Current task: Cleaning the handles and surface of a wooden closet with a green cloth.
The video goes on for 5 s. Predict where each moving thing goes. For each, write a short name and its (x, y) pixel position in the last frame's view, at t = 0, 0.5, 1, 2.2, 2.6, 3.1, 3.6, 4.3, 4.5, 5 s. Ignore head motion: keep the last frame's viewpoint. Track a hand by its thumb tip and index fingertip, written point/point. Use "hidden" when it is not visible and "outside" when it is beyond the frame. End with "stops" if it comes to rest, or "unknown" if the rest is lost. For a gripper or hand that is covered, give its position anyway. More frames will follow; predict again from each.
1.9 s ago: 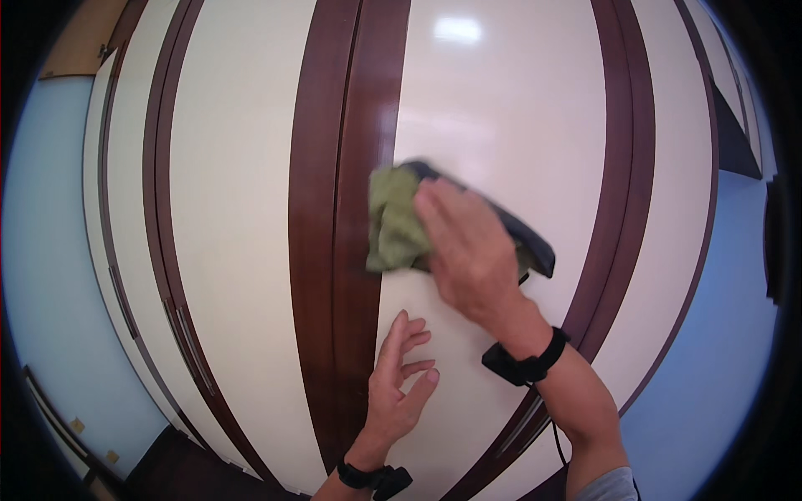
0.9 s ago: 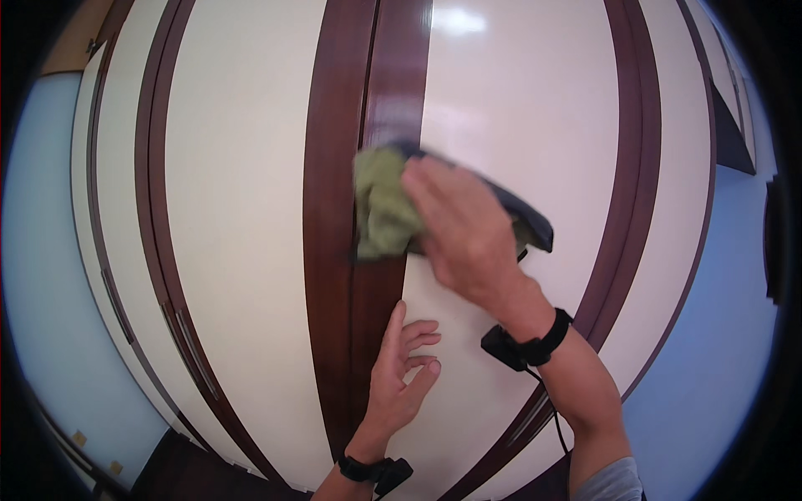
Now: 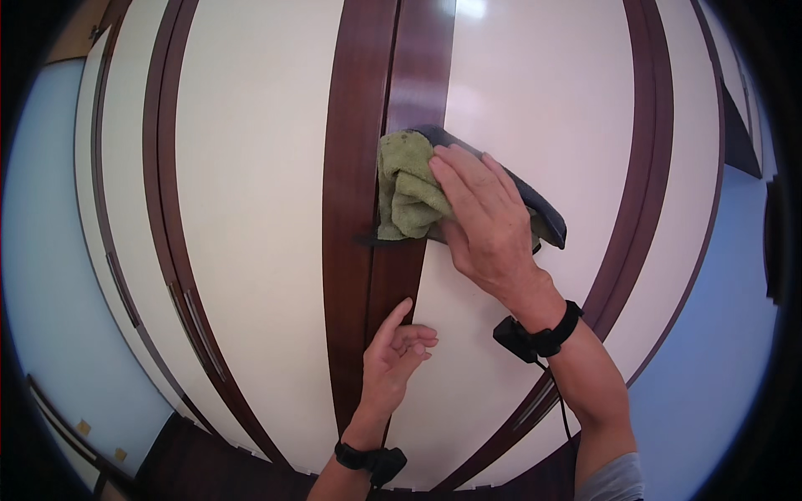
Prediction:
green and gray cloth: (449, 188) (467, 198) (480, 209) (515, 280) (568, 239) (588, 246) (581, 262) (536, 310) (553, 277) (548, 263)
left hand: (423, 345)/(405, 300) (427, 345)/(410, 307) (439, 345)/(425, 310) (493, 358)/(479, 329) (504, 358)/(497, 331) (510, 360)/(504, 336) (523, 359)/(519, 337) (515, 360)/(507, 336) (525, 352)/(516, 324) (526, 352)/(511, 322)
right hand: (457, 206)/(437, 161) (474, 220)/(459, 175) (489, 229)/(474, 190) (508, 299)/(496, 273) (565, 256)/(568, 219) (583, 270)/(592, 232) (574, 282)/(585, 247) (529, 321)/(529, 299) (550, 292)/(555, 265) (546, 286)/(552, 252)

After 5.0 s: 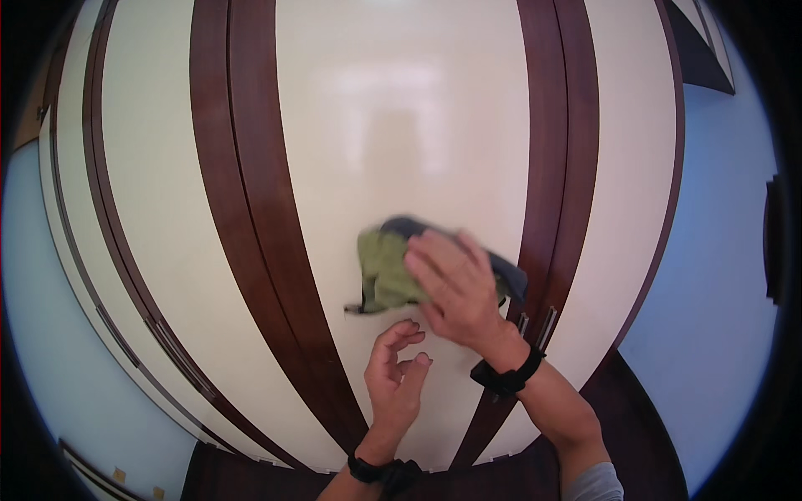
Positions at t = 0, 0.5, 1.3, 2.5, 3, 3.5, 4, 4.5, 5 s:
green and gray cloth: (421, 264) (403, 266) (327, 296) (324, 335) (352, 310) (385, 309) (441, 300) (500, 285) (507, 281)
left hand: (428, 355)/(410, 324) (422, 346)/(387, 304) (370, 353)/(324, 314) (346, 369)/(316, 345) (388, 370)/(343, 325) (428, 377)/(384, 331) (477, 380)/(439, 326) (513, 371)/(493, 317) (523, 372)/(505, 318)
right hand: (431, 286)/(414, 254) (412, 293)/(392, 255) (348, 338)/(338, 297) (346, 374)/(339, 339) (373, 347)/(375, 317) (406, 345)/(409, 318) (462, 335)/(468, 307) (489, 339)/(521, 302) (491, 343)/(527, 300)

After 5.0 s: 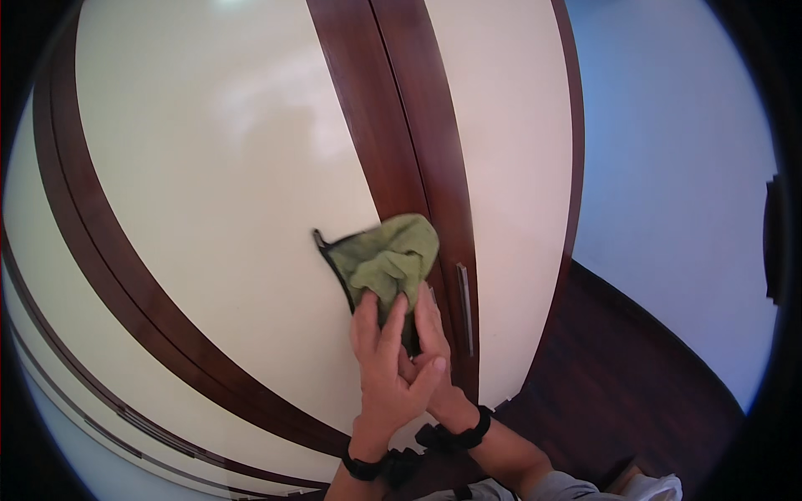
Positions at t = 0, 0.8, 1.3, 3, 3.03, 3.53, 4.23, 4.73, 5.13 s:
green and gray cloth: (387, 264) (397, 319) (388, 322) (324, 352) (316, 348) (282, 365) (249, 353) (256, 374) (282, 404)
left hand: (437, 357)/(397, 305) (442, 378)/(411, 340) (434, 379)/(402, 347) (366, 395)/(329, 373) (362, 394)/(325, 371) (330, 405)/(295, 385) (296, 401)/(250, 380) (296, 413)/(261, 395) (310, 422)/(288, 414)
right hand: (390, 336)/(416, 280) (403, 368)/(427, 317) (401, 371)/(418, 324) (344, 378)/(340, 352) (341, 377)/(336, 350) (312, 388)/(295, 367) (266, 397)/(275, 362) (274, 408)/(274, 378) (299, 424)/(294, 403)

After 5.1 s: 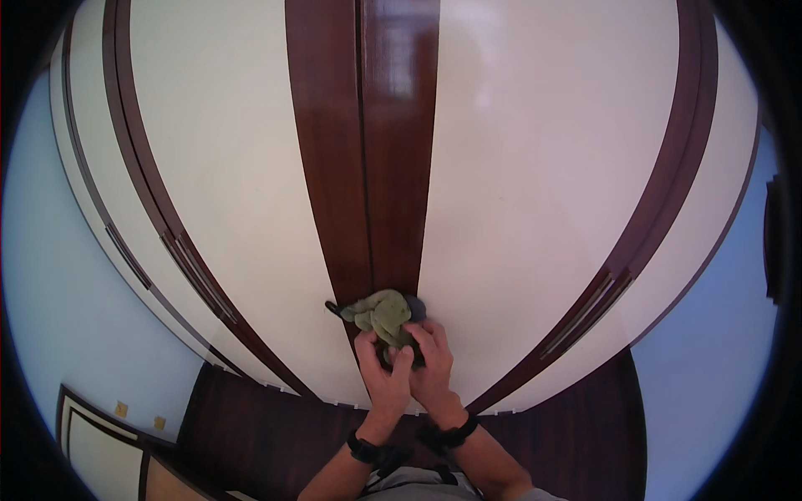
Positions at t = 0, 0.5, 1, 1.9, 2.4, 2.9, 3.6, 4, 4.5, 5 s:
green and gray cloth: (386, 317) (377, 333) (397, 329) (447, 313) (488, 311) (527, 308) (519, 345) (526, 335) (524, 332) (510, 325)
left hand: (401, 348)/(381, 329) (391, 345)/(380, 335) (415, 344)/(397, 331) (461, 343)/(444, 325) (497, 349)/(481, 327) (530, 349)/(518, 326) (526, 372)/(512, 357) (528, 369)/(523, 352) (527, 367)/(517, 350) (520, 363)/(505, 341)
right hand: (392, 346)/(407, 322) (393, 362)/(396, 338) (416, 355)/(416, 333) (459, 346)/(470, 320) (493, 347)/(512, 319) (527, 352)/(548, 319) (515, 379)/(536, 351) (523, 376)/(544, 343) (518, 373)/(538, 341) (510, 366)/(528, 334)

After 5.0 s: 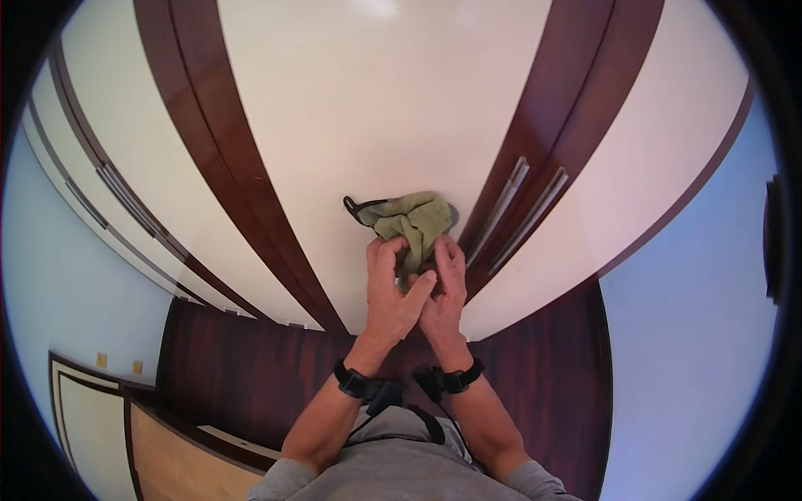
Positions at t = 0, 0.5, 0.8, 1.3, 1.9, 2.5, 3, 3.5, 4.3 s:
green and gray cloth: (414, 223) (393, 224) (369, 256) (344, 250) (321, 253) (290, 246) (303, 237) (310, 250) (319, 291)
left hand: (427, 271)/(406, 242) (411, 272)/(388, 246) (392, 277)/(366, 262) (369, 265)/(339, 255) (345, 263)/(315, 257) (322, 256)/(285, 251) (333, 257)/(298, 249) (338, 263)/(311, 258) (329, 290)/(322, 289)
right hand: (417, 274)/(435, 235) (401, 270)/(415, 236) (382, 286)/(386, 261) (359, 278)/(360, 255) (354, 291)/(342, 266) (327, 286)/(315, 255) (330, 280)/(324, 247) (337, 284)/(328, 257) (346, 313)/(330, 296)

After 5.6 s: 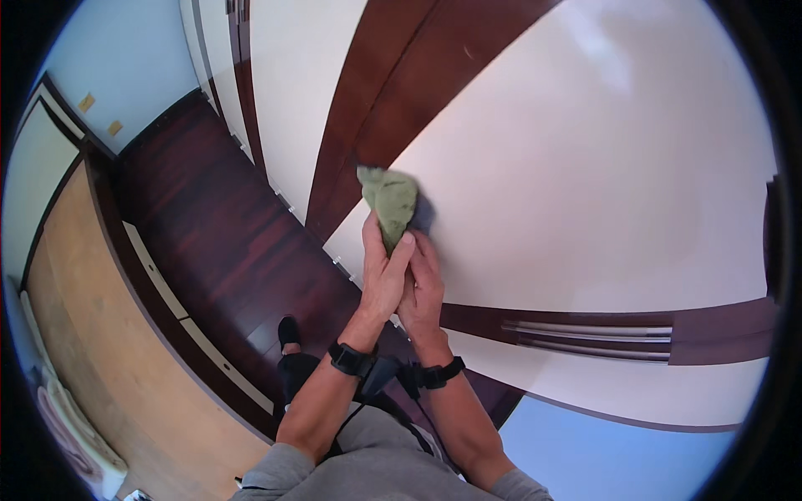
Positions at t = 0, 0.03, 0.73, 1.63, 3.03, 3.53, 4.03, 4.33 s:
green and gray cloth: (396, 204) (399, 199) (410, 220) (437, 253) (484, 340) (445, 289) (363, 203) (340, 183)
left hand: (403, 237)/(382, 208) (405, 234)/(382, 202) (416, 254)/(401, 224) (447, 279)/(427, 254) (476, 363)/(479, 333) (435, 317)/(437, 282) (361, 235)/(351, 196) (345, 214)/(339, 177)
right hand: (402, 265)/(402, 237) (405, 262)/(405, 233) (419, 280)/(422, 250) (444, 304)/(451, 281) (474, 356)/(486, 345) (436, 311)/(444, 297) (359, 238)/(366, 216) (336, 221)/(350, 196)

